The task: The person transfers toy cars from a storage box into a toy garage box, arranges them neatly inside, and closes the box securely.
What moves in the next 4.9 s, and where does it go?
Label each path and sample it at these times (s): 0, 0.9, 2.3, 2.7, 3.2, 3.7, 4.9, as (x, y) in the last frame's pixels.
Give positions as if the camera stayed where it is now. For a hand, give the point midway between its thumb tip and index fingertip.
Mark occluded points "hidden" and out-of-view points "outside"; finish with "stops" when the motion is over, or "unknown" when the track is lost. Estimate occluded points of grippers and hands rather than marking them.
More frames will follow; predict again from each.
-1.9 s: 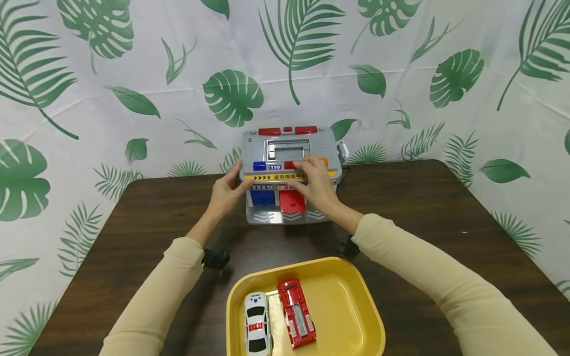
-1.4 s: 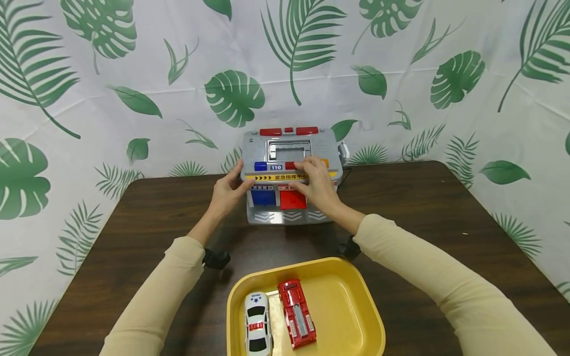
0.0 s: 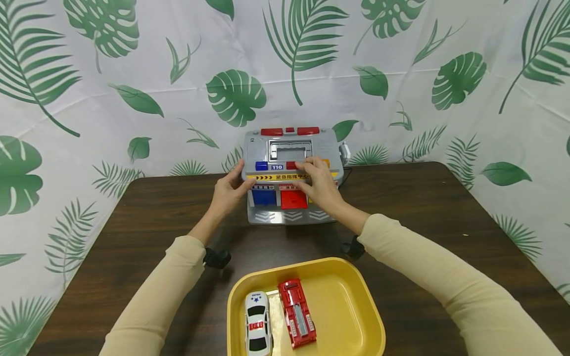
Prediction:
right hand: (297, 173) (299, 174) (313, 240) (311, 270) (311, 286) (306, 297) (300, 306)

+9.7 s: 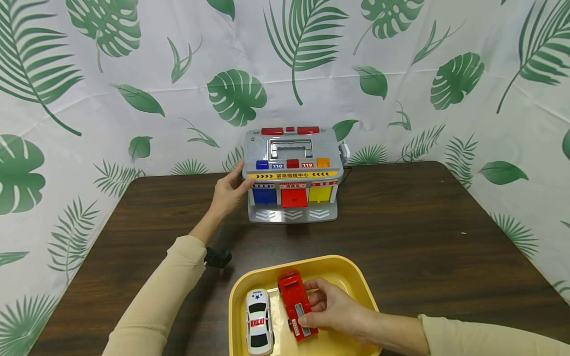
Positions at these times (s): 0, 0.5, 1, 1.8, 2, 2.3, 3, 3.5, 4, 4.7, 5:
red toy fire truck: (297, 307) (295, 304) (295, 301) (296, 296) (295, 295) (295, 290) (303, 247) (320, 218) (323, 218) (316, 221) (313, 220)
right hand: (303, 302) (302, 298) (301, 297) (302, 291) (301, 289) (302, 285) (311, 244) (327, 216) (329, 215) (322, 216) (317, 215)

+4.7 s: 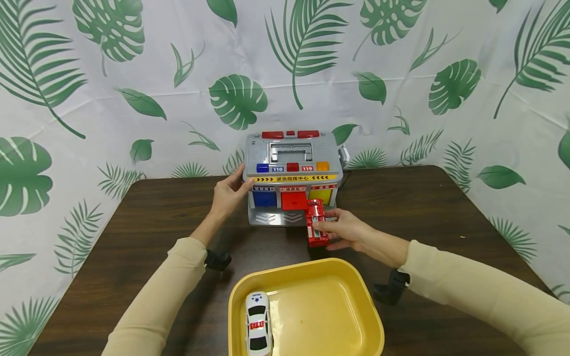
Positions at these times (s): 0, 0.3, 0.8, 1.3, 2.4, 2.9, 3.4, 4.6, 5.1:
red toy fire truck: (316, 223) (313, 223) (306, 224) (300, 223) (299, 220) stops
right hand: (321, 219) (317, 217) (310, 214) (305, 213) (306, 211) (305, 212) (304, 212) (307, 206) (307, 207)

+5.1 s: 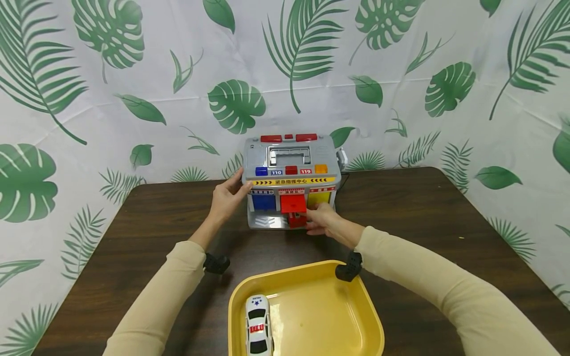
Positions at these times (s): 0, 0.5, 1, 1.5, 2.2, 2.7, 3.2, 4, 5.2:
right hand: (306, 209) (304, 206) (305, 199) (310, 200) (312, 204) (320, 203) (321, 203) (320, 202) (320, 196)

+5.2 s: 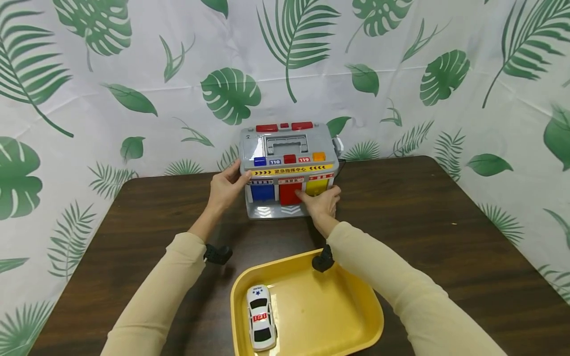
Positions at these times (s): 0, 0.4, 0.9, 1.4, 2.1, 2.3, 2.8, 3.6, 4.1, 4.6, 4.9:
right hand: (318, 188) (317, 187) (318, 186) (317, 186) (318, 185) (318, 185) (318, 185) (319, 184) (322, 185) (343, 162) (321, 153)

